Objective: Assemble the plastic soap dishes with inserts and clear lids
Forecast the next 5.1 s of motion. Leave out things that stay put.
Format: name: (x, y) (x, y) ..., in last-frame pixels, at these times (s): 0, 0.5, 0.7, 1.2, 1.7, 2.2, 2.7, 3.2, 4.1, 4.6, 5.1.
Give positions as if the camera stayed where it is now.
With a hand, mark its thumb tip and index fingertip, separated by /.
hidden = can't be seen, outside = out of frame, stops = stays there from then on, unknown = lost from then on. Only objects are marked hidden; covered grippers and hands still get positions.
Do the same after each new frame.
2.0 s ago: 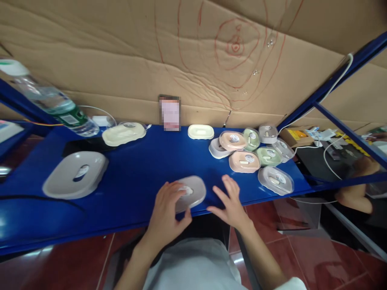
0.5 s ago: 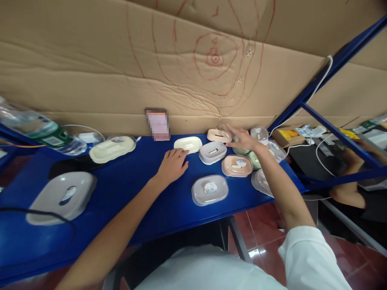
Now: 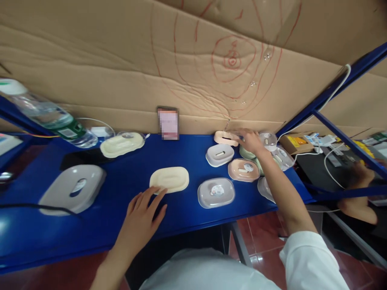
cream oval insert: (169, 180) (173, 187) (173, 187) (173, 187) (173, 187) (173, 187) hidden hidden hidden hidden hidden
peach soap dish shell: (227, 138) (227, 138) (227, 138) (226, 137) (219, 154) (214, 154) (167, 187) (168, 187) (150, 199) (149, 201) (154, 198)
clear lid with sticker: (233, 130) (236, 129) (242, 130) (228, 131) (217, 141) (217, 141) (217, 141) (217, 141) (151, 190) (148, 197) (153, 194)
left hand: (163, 204)/(166, 190) (151, 214)/(155, 200) (156, 213)/(160, 199) (164, 208)/(170, 197) (162, 206)/(165, 197) (162, 205)/(165, 199) (161, 206)/(159, 191) (160, 209)/(162, 192) (146, 217)/(130, 197) (145, 217)/(138, 202) (146, 215)/(144, 200)
right hand: (237, 138)/(235, 129) (243, 136)/(241, 132) (242, 136)/(247, 133) (229, 142)/(227, 139) (223, 144)/(221, 144) (215, 159)/(213, 155) (170, 202)/(163, 201) (175, 204)/(163, 199) (169, 187)/(168, 182) (161, 209)/(153, 191) (167, 209)/(160, 188)

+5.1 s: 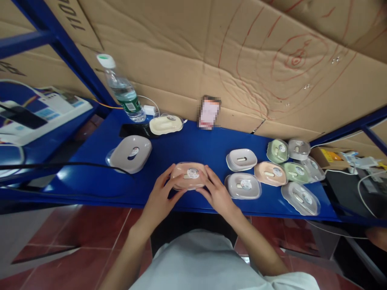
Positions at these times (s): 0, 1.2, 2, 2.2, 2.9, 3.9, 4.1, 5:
peach soap dish shell: (188, 176) (247, 137) stops
clear lid with sticker: (189, 173) (249, 134) stops
grey soap dish shell: (241, 160) (241, 160) (224, 146) (228, 147) (222, 142) (222, 142) (220, 144) (166, 179)
cream oval insert: hidden hidden (224, 165) (208, 171) (170, 176) (170, 176) (170, 176) hidden
cream oval insert: (166, 125) (166, 125) (166, 125) (166, 125) (165, 128) (173, 152) stops
clear lid with sticker: (171, 118) (171, 118) (171, 118) (171, 118) (170, 120) (197, 135) stops
left hand: (184, 189)/(183, 176) (230, 193)/(234, 185) (209, 183)/(208, 169) (197, 188)/(196, 182) (177, 189)/(181, 184) (177, 195)/(178, 190) (173, 199)/(175, 195) (170, 197)/(170, 186)
right hand: (198, 189)/(198, 169) (250, 151)/(238, 141) (219, 154)/(212, 146) (225, 154)/(221, 150) (178, 136)/(174, 123) (207, 149)/(203, 141) (222, 156)/(220, 147) (192, 188)/(178, 189)

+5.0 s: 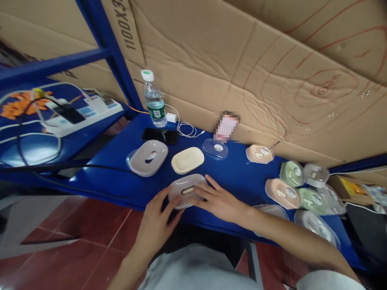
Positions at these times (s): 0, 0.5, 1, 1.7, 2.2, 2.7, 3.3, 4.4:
grey soap dish shell: (187, 191) (178, 193) (191, 191) (197, 182) (187, 186) (184, 183) (186, 182) (254, 168)
cream oval insert: (187, 160) (188, 159) (196, 175) (225, 171) (233, 175) (233, 175) (233, 175) (213, 177)
clear lid with sticker: (215, 148) (215, 148) (215, 148) (215, 148) (203, 157) (185, 180) (187, 180) (255, 166)
left hand: (180, 206)/(182, 195) (170, 212)/(174, 205) (186, 199)/(181, 182) (188, 199)/(193, 191) (183, 200)/(183, 193) (183, 196)/(176, 173) (184, 196)/(178, 175) (207, 186)/(206, 183)
right hand: (203, 201)/(189, 199) (198, 176)/(187, 170) (206, 184)/(202, 182) (230, 184)/(228, 181) (203, 165)/(203, 156) (193, 193)/(186, 180) (198, 191)/(183, 185) (254, 180)/(253, 160)

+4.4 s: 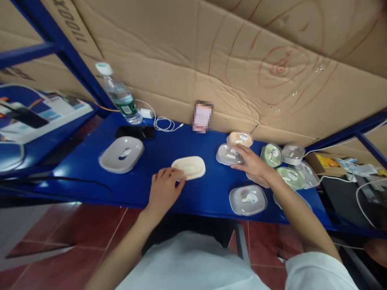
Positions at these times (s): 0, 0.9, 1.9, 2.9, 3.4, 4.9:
cream oval insert: (189, 168) (174, 165) hidden hidden hidden hidden
grey soap dish shell: (122, 154) (141, 149) (193, 167) (196, 176) (192, 173) (184, 175)
clear lid with sticker: (115, 157) (115, 157) (115, 157) (196, 173) (193, 172) (185, 174)
left hand: (184, 178)/(185, 175) (144, 164)/(144, 155) (187, 179)/(198, 172) (196, 184)/(195, 170) (189, 186)/(195, 172) (174, 186)/(176, 172)
right hand: (233, 167)/(230, 148) (211, 186)/(205, 171) (201, 179)/(200, 167) (204, 188)/(213, 168) (207, 187)/(206, 170) (200, 193)/(197, 179)

